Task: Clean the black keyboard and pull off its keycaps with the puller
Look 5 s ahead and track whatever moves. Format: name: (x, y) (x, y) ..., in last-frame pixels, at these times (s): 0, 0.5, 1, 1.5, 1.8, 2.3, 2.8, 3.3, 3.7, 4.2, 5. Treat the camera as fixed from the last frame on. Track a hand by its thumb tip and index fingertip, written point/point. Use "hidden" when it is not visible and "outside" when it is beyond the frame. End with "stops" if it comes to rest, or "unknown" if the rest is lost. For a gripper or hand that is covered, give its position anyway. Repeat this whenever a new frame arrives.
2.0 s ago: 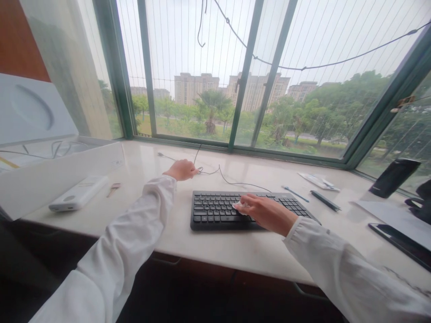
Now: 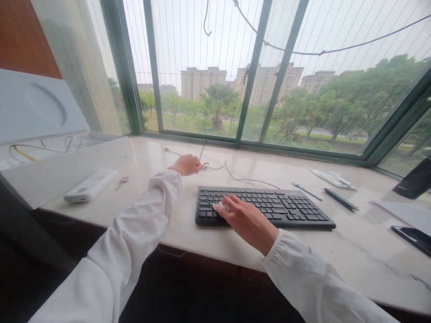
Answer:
small white cleaning wipe: (220, 206) (241, 207) (264, 209) (289, 209) (292, 210) (249, 202) (205, 213) (222, 211) (241, 213) (272, 214) (295, 219)
right hand: (227, 212)/(218, 209) (255, 213)/(237, 209) (285, 218)/(257, 211) (309, 220)/(281, 212) (313, 221)/(284, 212) (271, 210)/(247, 202) (205, 220)/(201, 215) (227, 220)/(217, 214) (253, 220)/(235, 214) (294, 226)/(266, 216) (316, 232)/(287, 219)

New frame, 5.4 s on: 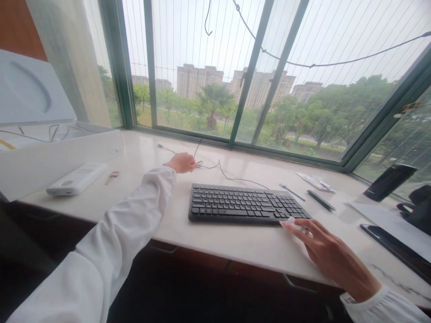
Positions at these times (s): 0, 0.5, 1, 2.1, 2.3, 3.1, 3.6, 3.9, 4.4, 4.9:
small white cleaning wipe: (291, 223) (300, 228) (303, 231) (292, 227) (286, 219) (274, 212) (275, 216) (273, 213) (272, 214) (276, 220)
right hand: (310, 237)/(285, 223) (311, 230)/(300, 222) (311, 229)/(298, 227) (295, 232)/(289, 229) (292, 225)/(284, 222) (281, 222)/(269, 220) (283, 225)/(269, 220) (282, 224)/(270, 219) (280, 224)/(271, 222) (286, 229)/(272, 221)

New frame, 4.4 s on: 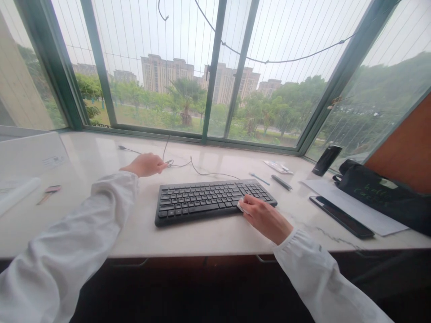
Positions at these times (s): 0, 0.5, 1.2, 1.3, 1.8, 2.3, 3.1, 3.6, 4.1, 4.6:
small white cleaning wipe: (240, 204) (244, 208) (262, 184) (251, 175) (244, 175) (237, 181) (243, 187) (248, 193) (251, 193) (257, 194)
right hand: (248, 211)/(240, 211) (253, 215)/(242, 209) (265, 185)/(258, 186) (256, 177)/(251, 180) (247, 175)/(243, 177) (239, 182)/(239, 188) (248, 191)/(250, 196) (257, 198)/(260, 201) (253, 194)/(253, 198) (260, 193)/(258, 197)

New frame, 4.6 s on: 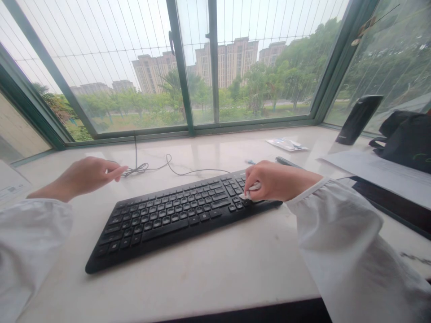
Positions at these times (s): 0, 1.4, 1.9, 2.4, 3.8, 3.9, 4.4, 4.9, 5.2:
small white cleaning wipe: (246, 193) (252, 166) (254, 166) (249, 160) (244, 171) (243, 171) (243, 169) (256, 159) (235, 170)
right hand: (250, 191)/(248, 197) (247, 162)/(252, 159) (252, 163)/(247, 161) (248, 167)/(245, 167) (246, 174)/(238, 172) (244, 175)/(239, 172) (244, 174)/(241, 172) (255, 161)/(253, 162) (236, 171)/(234, 172)

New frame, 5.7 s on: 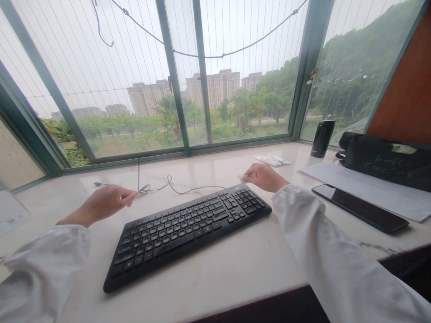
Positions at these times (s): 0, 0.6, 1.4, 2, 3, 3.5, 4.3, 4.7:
small white cleaning wipe: (244, 178) (238, 188) (233, 192) (250, 187) (264, 205) (245, 192) (238, 189) (253, 205)
right hand: (243, 179)/(242, 180) (239, 191)/(237, 190) (233, 197)/(232, 194) (252, 192)/(250, 189) (267, 207)/(266, 205) (247, 197)/(246, 193) (240, 192)/(238, 191) (256, 210)/(256, 208)

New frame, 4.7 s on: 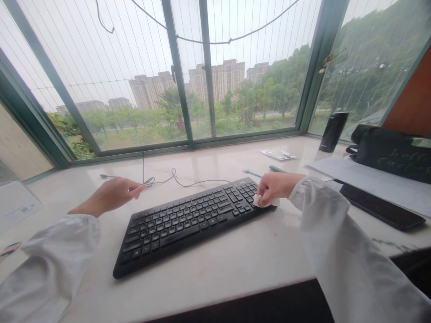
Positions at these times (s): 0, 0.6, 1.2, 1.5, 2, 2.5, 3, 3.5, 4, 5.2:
small white cleaning wipe: (259, 199) (241, 187) (257, 198) (260, 198) (250, 202) (245, 182) (245, 193) (230, 190) hidden (230, 183)
right hand: (262, 205)/(262, 202) (243, 192)/(242, 190) (260, 204)/(260, 201) (264, 202)/(263, 199) (254, 205)/(253, 204) (244, 187)/(245, 186) (247, 201)/(245, 194) (229, 194)/(229, 191) unknown

